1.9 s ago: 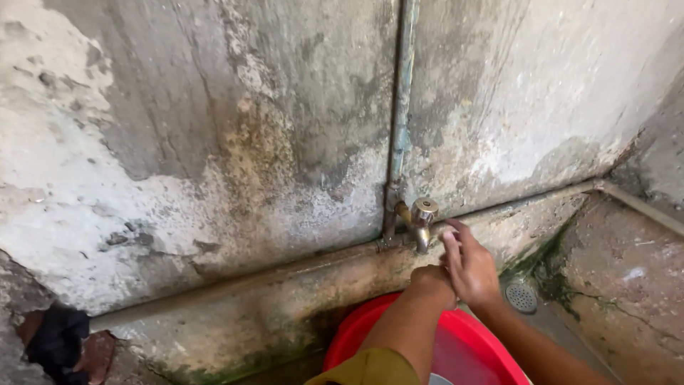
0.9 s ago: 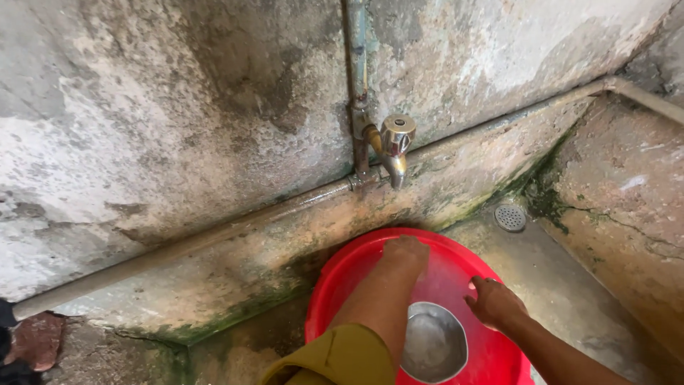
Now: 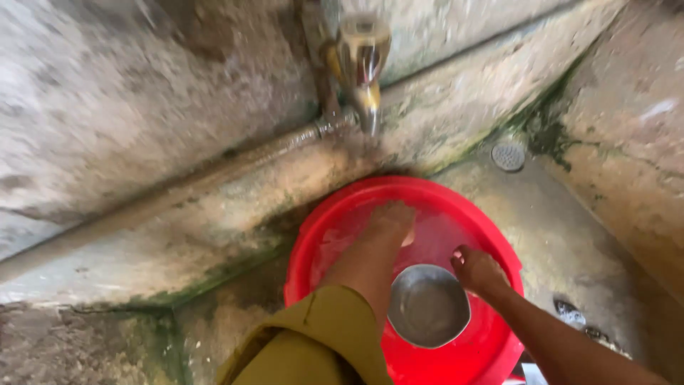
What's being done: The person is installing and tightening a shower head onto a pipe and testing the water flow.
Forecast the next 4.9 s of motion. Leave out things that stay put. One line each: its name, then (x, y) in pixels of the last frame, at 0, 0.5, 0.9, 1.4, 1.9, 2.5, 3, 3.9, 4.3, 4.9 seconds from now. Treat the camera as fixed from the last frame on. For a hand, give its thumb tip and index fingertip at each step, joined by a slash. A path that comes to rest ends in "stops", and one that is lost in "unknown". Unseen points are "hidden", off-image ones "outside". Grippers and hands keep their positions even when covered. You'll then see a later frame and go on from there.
metal shower head: hidden hidden hidden hidden hidden (468, 147) (478, 140) (512, 157) (520, 138) (506, 150)
left hand: (402, 240)/(408, 232) (393, 254)/(399, 238) (395, 262)/(402, 242) (399, 262)/(406, 245) (391, 253)/(397, 238) (464, 197)/(453, 188) (464, 171)/(448, 160) (498, 149)/(473, 155) (513, 116)/(491, 119) (504, 121)/(473, 137)
right hand: (453, 261)/(455, 259) (436, 279)/(445, 252) (423, 270)/(427, 249) (411, 271)/(412, 256) (424, 259)/(421, 248) (472, 150)/(455, 109) (508, 179)/(489, 128) (524, 192)/(511, 148) (518, 174)/(519, 134) (513, 187)/(523, 160)

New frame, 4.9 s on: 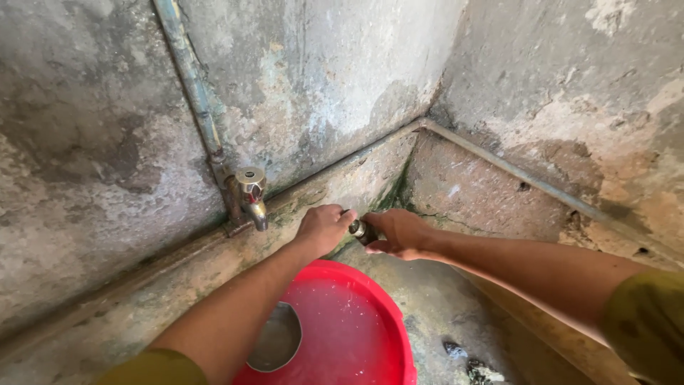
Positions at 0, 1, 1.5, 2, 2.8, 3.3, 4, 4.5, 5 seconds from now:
metal shower head: (362, 230) (377, 241) (376, 240) (377, 226) (380, 246) (422, 260) (437, 302) (439, 324) (444, 323)
left hand: (357, 213)/(345, 224) (390, 258)/(382, 246) (381, 264)/(373, 235) (390, 236)/(380, 228) (384, 232)/(374, 226) (424, 247)/(424, 258) (440, 295)/(443, 303) (443, 319)/(444, 325) (446, 318)/(448, 326)
right hand: (369, 251)/(372, 235) (387, 215)/(384, 215) (388, 215)/(401, 236) (395, 199)/(395, 219) (394, 243)/(391, 261) (442, 283)/(432, 285) (473, 344)/(476, 336) (460, 366)/(454, 347) (463, 371)/(453, 352)

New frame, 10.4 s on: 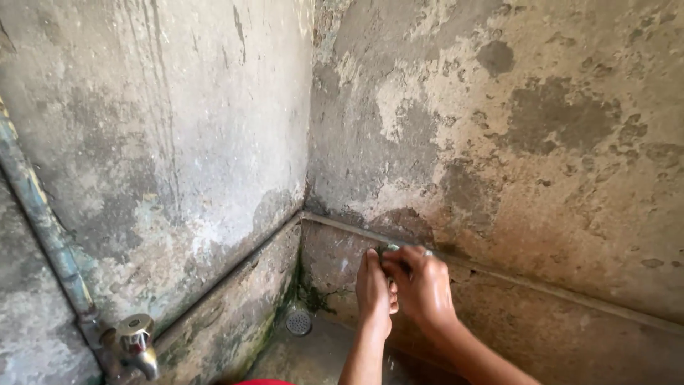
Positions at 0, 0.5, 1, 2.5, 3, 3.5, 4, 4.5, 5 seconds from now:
metal shower head: (388, 262) (397, 258) (409, 252) (380, 256) (378, 255) (381, 245) (385, 245) (382, 253) (384, 251)
steel wool scrubber: (401, 265) (416, 250) (434, 257) (426, 258) (404, 260) (397, 247) (400, 246) (404, 244) (407, 243)
left hand: (375, 250)/(394, 257) (382, 246)/(402, 256) (389, 235)/(412, 255) (361, 246)/(390, 259) (357, 246)/(385, 264) (370, 236)/(389, 243) (366, 243)/(390, 253) (364, 250)/(388, 260) (365, 241)/(381, 250)
right hand: (398, 250)/(399, 242) (402, 246)/(400, 237) (435, 244)/(432, 237) (425, 252)/(428, 238) (405, 258)/(409, 242) (395, 244)/(397, 233) (392, 244)/(388, 238) (395, 248)/(391, 243) (393, 244)/(394, 235)

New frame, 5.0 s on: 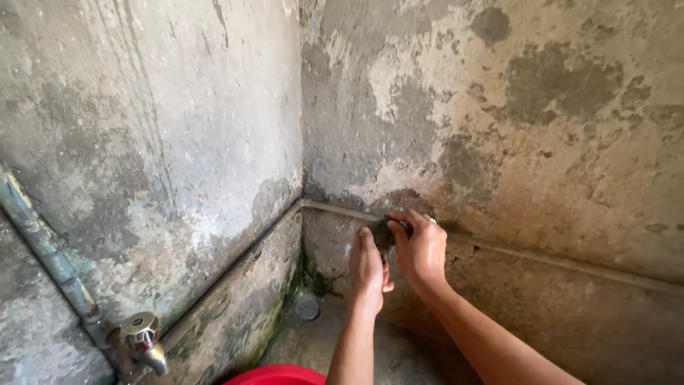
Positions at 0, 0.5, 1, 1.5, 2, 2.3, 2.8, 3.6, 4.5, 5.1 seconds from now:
metal shower head: (381, 237) (383, 247) (379, 241) (378, 239) (376, 242) (378, 238) (375, 255) (376, 237) (367, 231) (367, 229)
steel wool scrubber: (403, 228) (400, 237) (396, 245) (394, 240) (389, 241) (393, 230) (395, 236) (395, 227) (379, 244) (378, 242)
left hand: (361, 229)/(377, 236) (366, 228)/(387, 240) (364, 228)/(376, 229) (364, 227)/(378, 228) (364, 232)/(378, 235) (360, 234)/(374, 239) (369, 229)/(382, 245) (360, 223)/(382, 239) (355, 226)/(372, 227) (352, 222)/(368, 223)
right hand: (388, 229)/(389, 220) (389, 229)/(388, 222) (389, 238)/(391, 226) (385, 230)/(387, 220) (380, 235)/(382, 226) (384, 232)/(386, 227) (387, 237)/(388, 226) (381, 231)/(387, 225) (376, 223)/(383, 226) (372, 230)/(380, 227)

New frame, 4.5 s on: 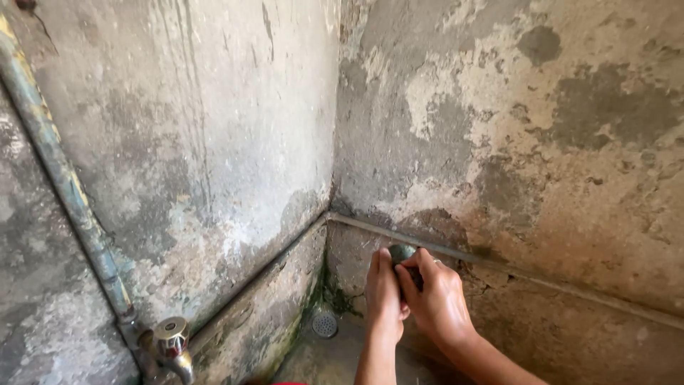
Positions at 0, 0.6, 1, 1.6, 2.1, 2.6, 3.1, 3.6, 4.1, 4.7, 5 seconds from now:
metal shower head: (401, 260) (401, 257) (407, 262) (404, 264) (401, 289) (405, 286) (394, 266) (398, 276) (402, 254) (401, 272) (396, 270)
steel wool scrubber: (414, 275) (414, 273) (423, 244) (432, 264) (422, 271) (424, 265) (407, 271) (414, 255) (422, 239) (419, 252) (417, 259)
left hand: (388, 253)/(407, 255) (386, 248)/(402, 251) (381, 250)/(396, 254) (389, 246)/(388, 245) (386, 266)/(412, 286) (391, 257)/(405, 276) (383, 249)/(393, 256) (384, 255)/(398, 263) (380, 251)/(390, 247) (391, 252)/(394, 237) (385, 246)/(379, 235)
right hand: (412, 252)/(419, 256) (408, 259)/(417, 257) (408, 246)/(416, 251) (430, 255)/(435, 247) (424, 280)/(420, 250) (422, 272)/(421, 253) (413, 265)/(409, 254) (409, 259)/(405, 251) (412, 245)/(415, 233) (415, 261)/(411, 251) (410, 257)/(409, 245)

